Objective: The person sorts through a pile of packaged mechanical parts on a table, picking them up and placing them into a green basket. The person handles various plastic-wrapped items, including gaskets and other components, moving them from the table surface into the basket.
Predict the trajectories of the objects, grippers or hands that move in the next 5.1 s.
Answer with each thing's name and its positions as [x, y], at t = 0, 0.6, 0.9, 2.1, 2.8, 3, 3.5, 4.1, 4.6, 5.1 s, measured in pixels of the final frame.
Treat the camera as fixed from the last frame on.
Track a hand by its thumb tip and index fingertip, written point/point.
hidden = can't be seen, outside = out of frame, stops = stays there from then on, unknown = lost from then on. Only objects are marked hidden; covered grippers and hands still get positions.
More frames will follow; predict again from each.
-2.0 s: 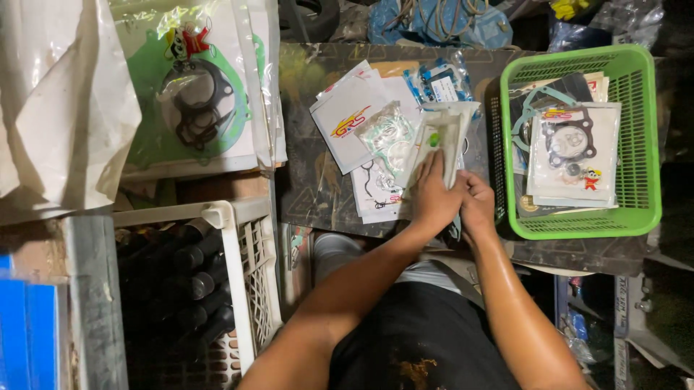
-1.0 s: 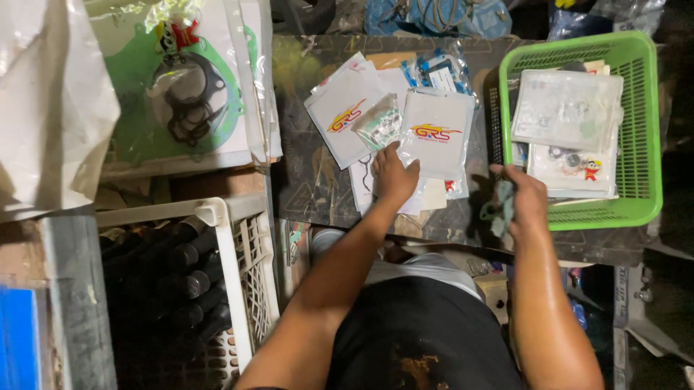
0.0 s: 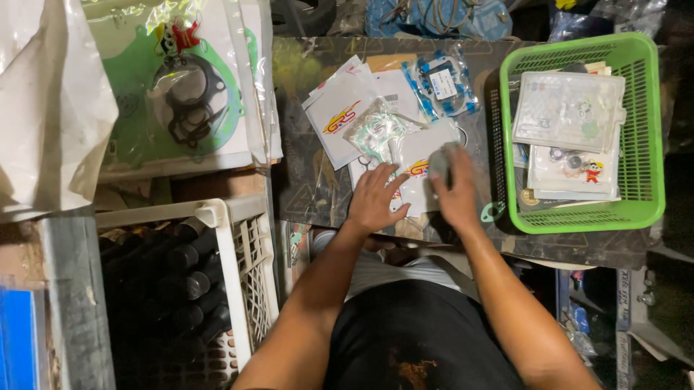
white GRS packet with black gasket: [426, 165] [428, 167] [426, 171] [433, 165] [432, 163] [432, 159] [430, 163] [445, 164] [449, 167] [453, 171]
grey-green wiping cloth: [440, 164] [420, 155] [434, 145] [410, 191] [455, 192] [456, 180] [458, 164] [449, 157] [442, 177] hidden
left hand: [406, 203]/[406, 174] [405, 209]/[406, 186] [407, 211]/[409, 184] [406, 207]/[408, 171] [414, 201]/[409, 162] [413, 202]/[409, 162] [423, 183]/[415, 159] [432, 148]/[441, 145] [414, 221]/[431, 202] [417, 218]/[418, 212]
right hand: [432, 176]/[449, 147] [409, 168]/[415, 140] [423, 162]/[433, 139] [406, 216]/[410, 183] [434, 210]/[454, 181] [449, 193]/[469, 175] [459, 164]/[465, 162] [457, 155]/[457, 152] [453, 177]/[438, 165] [404, 184]/[415, 153]

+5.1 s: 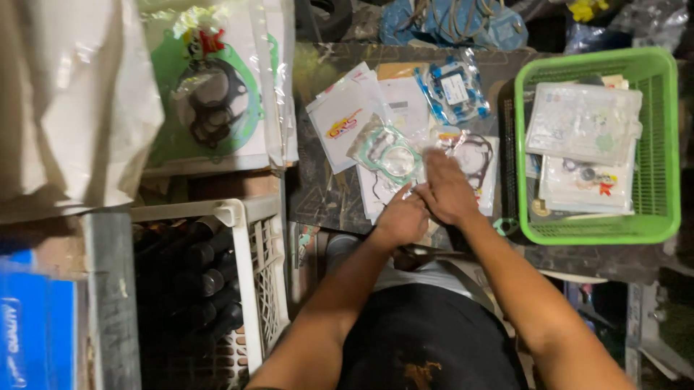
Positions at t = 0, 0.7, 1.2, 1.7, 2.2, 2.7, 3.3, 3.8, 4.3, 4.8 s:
white GRS packet with black gasket: [463, 173] [460, 167] [464, 165] [460, 154] [452, 150] [453, 148] [445, 149] [441, 150] [457, 137] [538, 119]
grey-green wiping cloth: hidden hidden [464, 195] [455, 197] hidden hidden [465, 211] stops
small clear bag with green gasket: [387, 153] [387, 153] [387, 153] [387, 153] [387, 153] [387, 153] [387, 153] [387, 153] [387, 153] [404, 182]
left hand: [426, 219]/[427, 213] [425, 211]/[433, 204] [412, 202]/[421, 203] [417, 197]/[436, 177] [416, 204]/[429, 185] [416, 205]/[426, 191] [422, 170]/[414, 151] [417, 156]/[414, 163] [345, 167]/[327, 165] [369, 165]/[368, 166]
right hand: [414, 185]/[426, 155] [458, 180]/[483, 158] [437, 220]/[439, 193] [448, 215]/[445, 192] [438, 196]/[449, 169] [419, 191]/[424, 158] [463, 173]/[481, 166] [457, 150]/[464, 146] [491, 151]/[485, 159] [449, 180]/[453, 172]

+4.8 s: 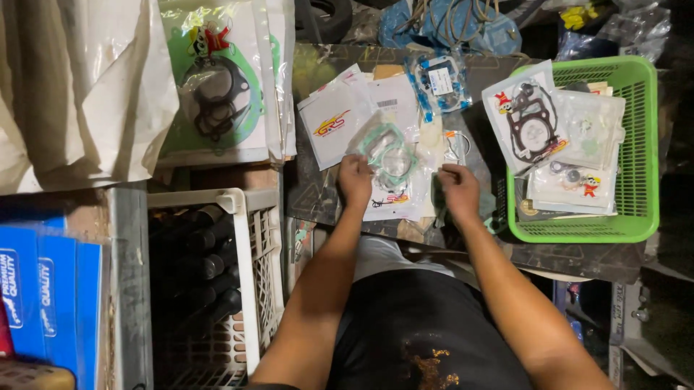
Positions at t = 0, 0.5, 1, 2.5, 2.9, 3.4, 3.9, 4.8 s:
white GRS packet with black gasket: [527, 117] [527, 117] [579, 121] [544, 124] stops
grey-green wiping cloth: [442, 204] [442, 204] [442, 204] [408, 136] [430, 156] [413, 148] [439, 144] [393, 157]
small clear bag with green gasket: [385, 151] [404, 169] [407, 169] [400, 163] [408, 173] [406, 182] [410, 181] [422, 173]
left hand: [365, 158]/[364, 159] [383, 170]/[378, 160] [380, 174]/[381, 165] [416, 207]/[412, 194] [397, 199]/[407, 173] [405, 206]/[406, 176] [405, 208]/[412, 174] [402, 209]/[400, 186]
right hand: [441, 175]/[445, 167] [454, 168]/[481, 139] [509, 140]/[566, 125] [419, 166]/[412, 149] [442, 166]/[440, 154] [405, 175]/[412, 149] [436, 164]/[446, 143] [395, 184]/[395, 160]

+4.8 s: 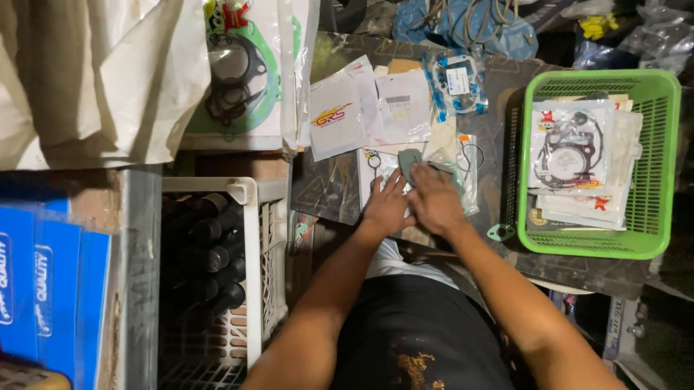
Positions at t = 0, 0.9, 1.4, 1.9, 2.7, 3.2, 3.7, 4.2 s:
grey-green wiping cloth: [418, 167] [484, 164] [426, 159] [447, 139] [459, 149] [460, 158] [461, 169] [477, 170]
small clear bag with green gasket: [447, 186] [443, 189] [442, 191] [436, 197] [440, 200] [443, 202] [437, 194] [448, 191]
left hand: [411, 218]/[411, 194] [418, 221]/[426, 183] [431, 226]/[427, 199] [425, 222]/[436, 194] [414, 217]/[435, 194] [421, 213]/[435, 202] [420, 189]/[414, 174] [425, 161]/[416, 152]
right hand: [408, 193]/[410, 168] [480, 171]/[478, 164] [429, 176]/[421, 167] [436, 169]/[447, 143] [446, 181]/[457, 157] [463, 184]/[459, 171] [448, 190]/[465, 172] [475, 181]/[481, 166]

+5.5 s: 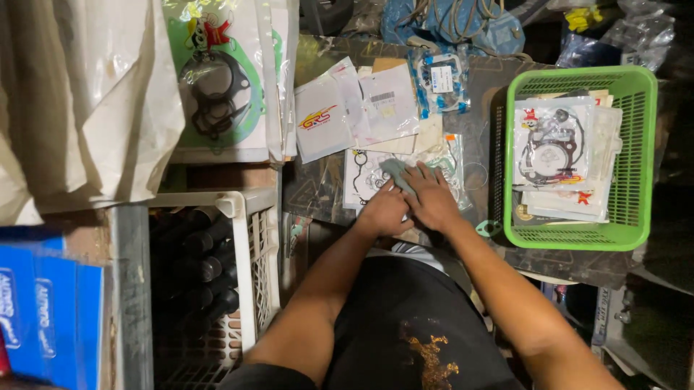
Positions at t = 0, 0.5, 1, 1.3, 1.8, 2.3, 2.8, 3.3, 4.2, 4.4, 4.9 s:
grey-green wiping cloth: [400, 173] [411, 168] [431, 155] [459, 137] [424, 162] [410, 169] [403, 163] [463, 163] [461, 195] [505, 168] [493, 146]
small clear bag with green gasket: [439, 182] [435, 183] [426, 183] [426, 180] [430, 186] [434, 179] [437, 174] [431, 172] [461, 181] [515, 157] [559, 133]
left hand: [414, 222]/[404, 208] [410, 221]/[409, 202] [409, 222]/[419, 196] [410, 221]/[423, 194] [410, 217]/[418, 197] [411, 214]/[415, 200] [413, 224]/[407, 198] [414, 220]/[424, 186] [436, 173]/[422, 167] [482, 164]/[474, 150] [429, 159]/[430, 149]
right hand: [404, 195]/[402, 174] [414, 190]/[409, 169] [421, 177]/[423, 162] [442, 167]/[448, 152] [412, 187]/[412, 162] [392, 178]/[394, 180] [402, 182]/[405, 169] [451, 167]/[459, 158] [468, 178]/[469, 179] [523, 159]/[526, 161] [503, 139]/[504, 149]

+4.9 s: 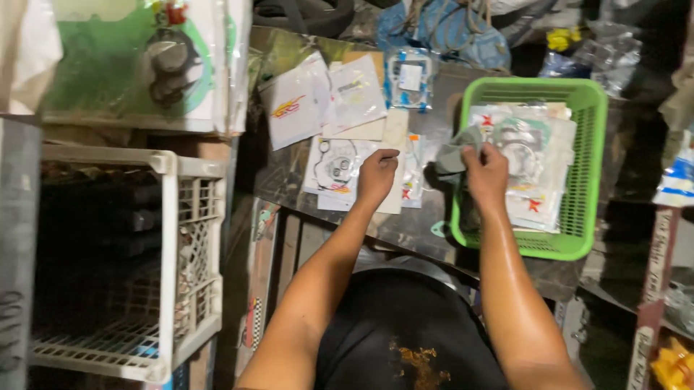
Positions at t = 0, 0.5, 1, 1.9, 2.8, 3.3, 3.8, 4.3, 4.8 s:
grey-green wiping cloth: [457, 155] [378, 129] [371, 120] [421, 152] [387, 133] [375, 149] [421, 143] [404, 158] [392, 189]
white packet with GRS flame logo: [290, 107] [325, 123] [340, 104] [364, 180] [382, 170] [379, 169] [377, 168] [381, 167] [392, 170]
white packet with barcode label: [354, 92] [375, 95] [354, 79] [362, 146] hidden hidden hidden hidden hidden
left hand: [395, 163]/[398, 153] [333, 137]/[313, 139] [360, 140]/[345, 114] [357, 188]/[329, 170] [355, 202]/[377, 176] [360, 199]/[375, 170] [368, 187]/[374, 177] [373, 185]/[377, 177] [374, 189]/[377, 185]
right hand: [466, 149]/[468, 158] [380, 120]/[391, 122] [365, 120]/[375, 125] [407, 163]/[418, 158] [379, 159]/[391, 136] [376, 172]/[374, 151] [408, 162]/[421, 144] [388, 179]/[406, 156] [379, 215]/[383, 191]

